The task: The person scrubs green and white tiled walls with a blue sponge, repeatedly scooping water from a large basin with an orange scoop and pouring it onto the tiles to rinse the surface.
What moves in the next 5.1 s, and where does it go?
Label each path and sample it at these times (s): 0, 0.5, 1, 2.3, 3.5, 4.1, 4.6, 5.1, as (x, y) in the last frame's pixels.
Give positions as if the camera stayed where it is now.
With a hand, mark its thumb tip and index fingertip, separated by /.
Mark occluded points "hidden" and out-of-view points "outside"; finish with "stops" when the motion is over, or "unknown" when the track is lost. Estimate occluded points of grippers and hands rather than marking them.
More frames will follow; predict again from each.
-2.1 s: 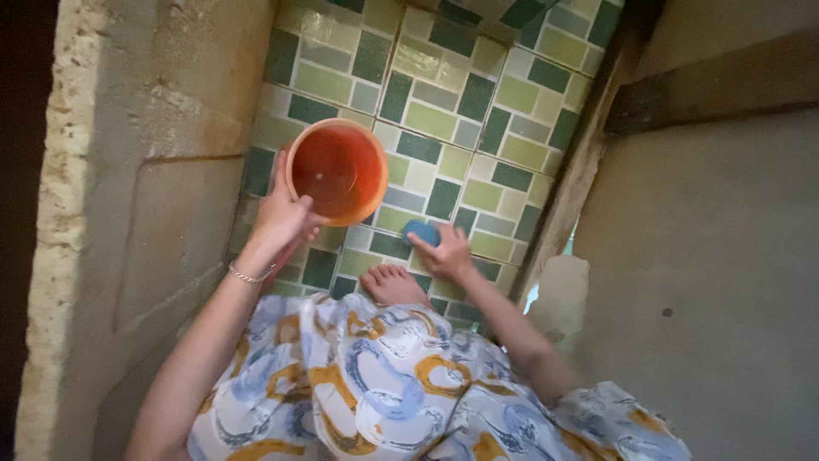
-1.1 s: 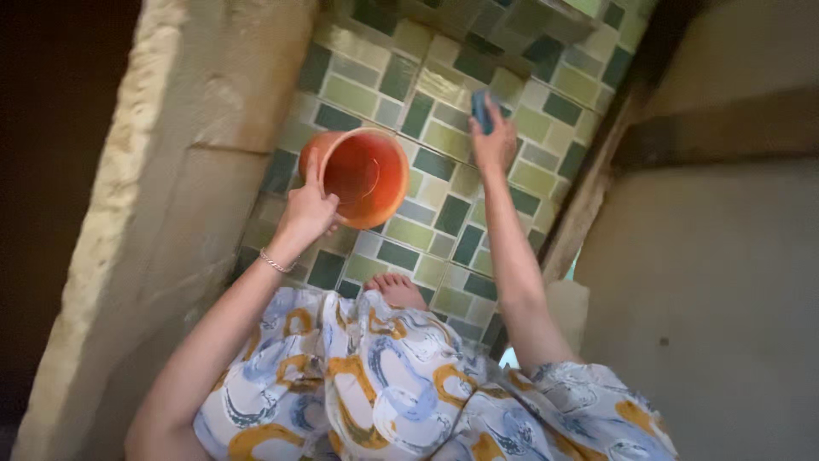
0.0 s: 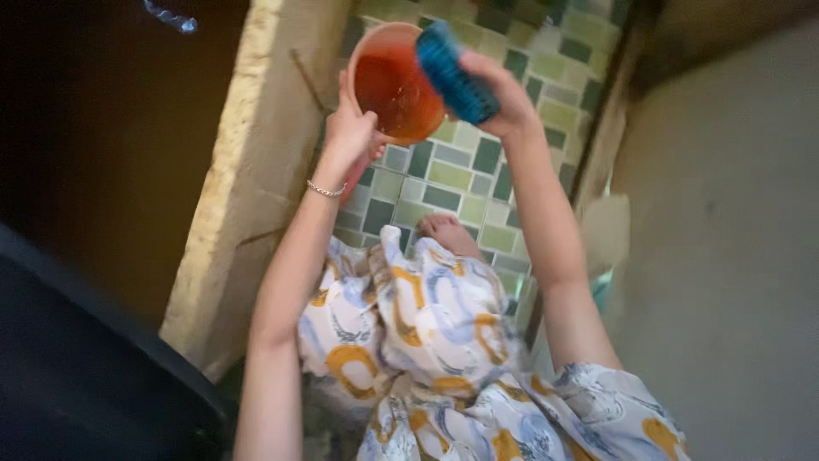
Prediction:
orange plastic water scoop: (397, 85) (510, 119) (486, 110) (522, 124) (511, 134) (520, 125) (474, 104) (455, 127)
blue scrub brush: (454, 74) (538, 210) (590, 153) (593, 191) (599, 147) (583, 127) (526, 147) (481, 171)
left hand: (373, 122)/(339, 76) (477, 147)/(471, 102) (465, 138)/(459, 112) (498, 145)/(495, 117) (485, 152)/(481, 130) (492, 150)/(490, 125) (459, 134)/(449, 116) (441, 155)/(430, 140)
right hand: (470, 61)/(443, 58) (523, 216)/(534, 196) (569, 159)/(595, 141) (580, 194)/(597, 175) (578, 152)/(594, 129) (566, 132)/(581, 111) (522, 153)/(529, 137) (473, 177)/(462, 169)

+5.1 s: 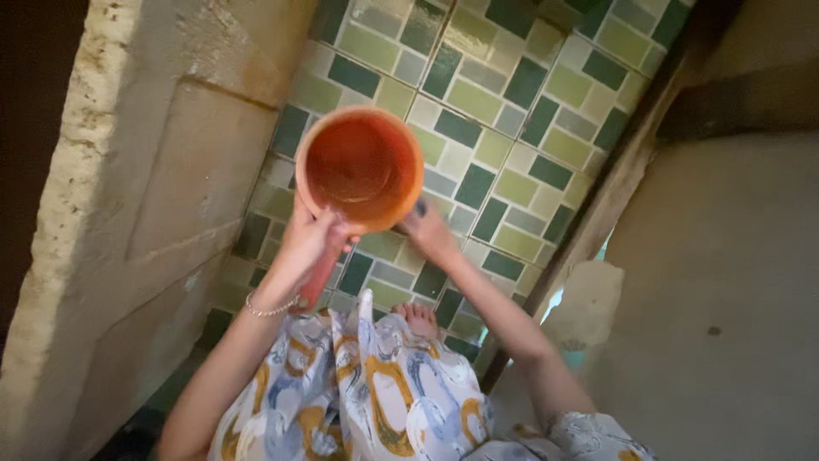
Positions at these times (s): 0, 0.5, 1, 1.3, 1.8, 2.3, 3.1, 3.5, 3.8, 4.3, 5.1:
orange plastic water scoop: (360, 170) (328, 107) (317, 30) (310, 25) (302, 35) (303, 57) (287, 82) (264, 94) (277, 121) (275, 126) (288, 48)
blue scrub brush: (417, 210) hidden hidden hidden hidden hidden hidden (337, 176) (406, 117) (265, 152) (381, 128)
left hand: (335, 205)/(328, 183) (298, 158)/(286, 116) (279, 69)/(271, 23) (269, 68)/(263, 24) (262, 76)/(256, 34) (265, 103)/(261, 59) (255, 132)/(234, 75) (237, 141)/(199, 81) (248, 159)/(214, 108) (244, 176)/(204, 118) (266, 96)/(252, 44)
right hand: (407, 217)/(395, 206) (372, 112)/(369, 84) (373, 66)/(376, 51) (294, 161)/(288, 144) (328, 102)/(328, 84) (341, 98)/(340, 81) (324, 108)/(320, 93) (342, 180)/(322, 163) (387, 121)/(380, 84) (271, 165)/(259, 133) (380, 146)/(395, 100)

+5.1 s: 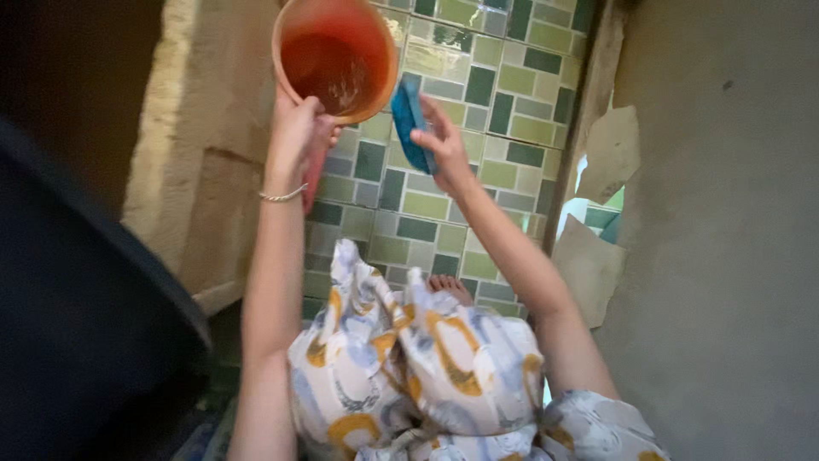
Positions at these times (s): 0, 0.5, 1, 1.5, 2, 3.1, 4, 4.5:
orange plastic water scoop: (334, 61) (351, 64) (350, 60) (343, 58) (349, 61) (361, 59) (361, 59) (352, 76)
blue scrub brush: (413, 124) (414, 122) (399, 137) (357, 195) hidden hidden (342, 191) (376, 203)
left hand: (318, 104)/(300, 63) (333, 111)/(327, 84) (332, 107)/(324, 81) (324, 103)/(315, 79) (329, 105)/(320, 78) (337, 102)/(331, 83) (340, 99)/(333, 78) (330, 120)/(322, 97)
right hand: (417, 138)/(421, 100) (412, 145)/(400, 125) (394, 146)/(405, 128) (363, 206)/(350, 182) (369, 147)/(368, 142) (313, 148)/(310, 160) (355, 211)/(335, 187) (381, 154)/(376, 132)

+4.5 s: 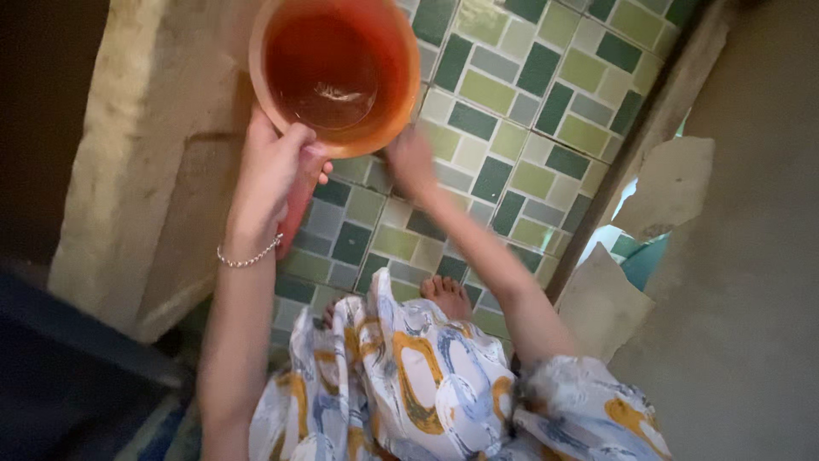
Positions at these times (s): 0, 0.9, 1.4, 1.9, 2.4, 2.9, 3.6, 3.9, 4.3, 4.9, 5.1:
orange plastic water scoop: (334, 73) (384, 79) (410, 100) (437, 128) (433, 127) (412, 139) (414, 151) (424, 156) (439, 169) (434, 161) (426, 163)
blue scrub brush: (377, 202) (439, 220) (477, 176) (515, 130) (533, 145) (505, 196) (517, 146) (484, 264) (559, 124) (555, 140) (544, 173)
left hand: (308, 132)/(299, 99) (360, 137)/(349, 103) (388, 156)/(376, 120) (413, 177)/(404, 139) (408, 179)/(400, 141) (392, 187)/(381, 156) (395, 197)/(385, 163) (403, 196)/(394, 166) (413, 206)/(409, 178) (408, 201)/(400, 170) (403, 202)/(397, 174)
right hand: (383, 147)/(376, 122) (444, 234)/(433, 215) (476, 194)/(472, 168) (511, 149)/(510, 120) (526, 168)/(527, 142) (500, 215)/(500, 186) (506, 166)/(514, 140) (485, 282)/(477, 257) (545, 140)/(560, 115) (540, 151)/(556, 128) (532, 188)/(543, 161)

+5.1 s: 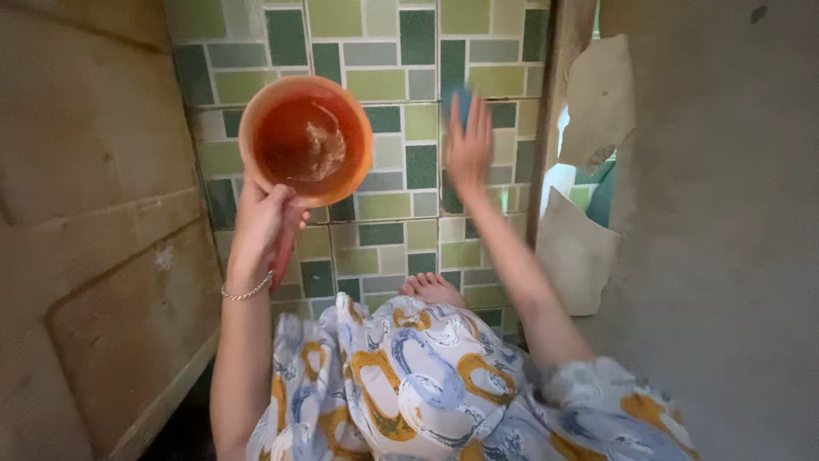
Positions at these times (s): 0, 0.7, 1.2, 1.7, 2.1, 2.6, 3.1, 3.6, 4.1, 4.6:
orange plastic water scoop: (306, 141) (309, 134) (334, 126) (322, 128) (315, 126) (331, 136) (329, 139) (309, 142) (299, 145) (304, 140)
blue scrub brush: (462, 109) (467, 169) (469, 197) (460, 70) (483, 123) (509, 184) (489, 150) (470, 72) (499, 97) (495, 195)
left hand: (290, 189)/(281, 160) (289, 179)/(281, 147) (309, 163)/(298, 132) (298, 171)/(286, 136) (296, 168)/(283, 140) (310, 175)/(299, 147) (306, 184)/(296, 152) (292, 190)/(285, 161) (285, 196)/(270, 160) (288, 182)/(275, 146)
right hand: (456, 129)/(454, 98) (452, 179)/(473, 151) (455, 211)/(473, 183) (446, 89)/(462, 57) (479, 118)/(500, 93) (501, 197)/(513, 170) (482, 166)/(493, 140) (463, 95)/(471, 64) (491, 117)/(498, 86) (491, 215)/(500, 187)

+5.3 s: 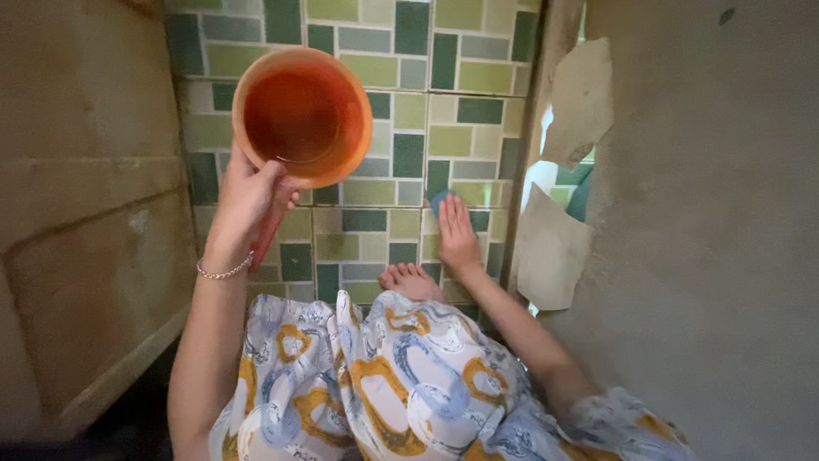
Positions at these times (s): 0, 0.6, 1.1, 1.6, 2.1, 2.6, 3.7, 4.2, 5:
orange plastic water scoop: (302, 118) (307, 129) (297, 122) (180, 91) (118, 103) (91, 114) (47, 128) (34, 126) (39, 127)
blue scrub brush: (445, 209) (428, 174) (408, 42) (354, 92) (302, 193) (278, 189) hidden hidden hidden
left hand: (281, 164)/(267, 129) (283, 164)/(256, 107) (268, 168)/(262, 117) (161, 154)/(142, 105) (108, 172)/(89, 135) (87, 183)/(66, 149) (53, 203)/(23, 163) (42, 209)/(14, 162) (45, 206)/(23, 163)
right hand: (449, 226)/(446, 201) (430, 192)/(427, 162) (408, 77)/(405, 31) (365, 112)/(352, 81) (302, 220)/(275, 207) (294, 197)/(263, 189) (168, 124)/(163, 91) (158, 135)/(148, 101) (167, 146)/(156, 111)

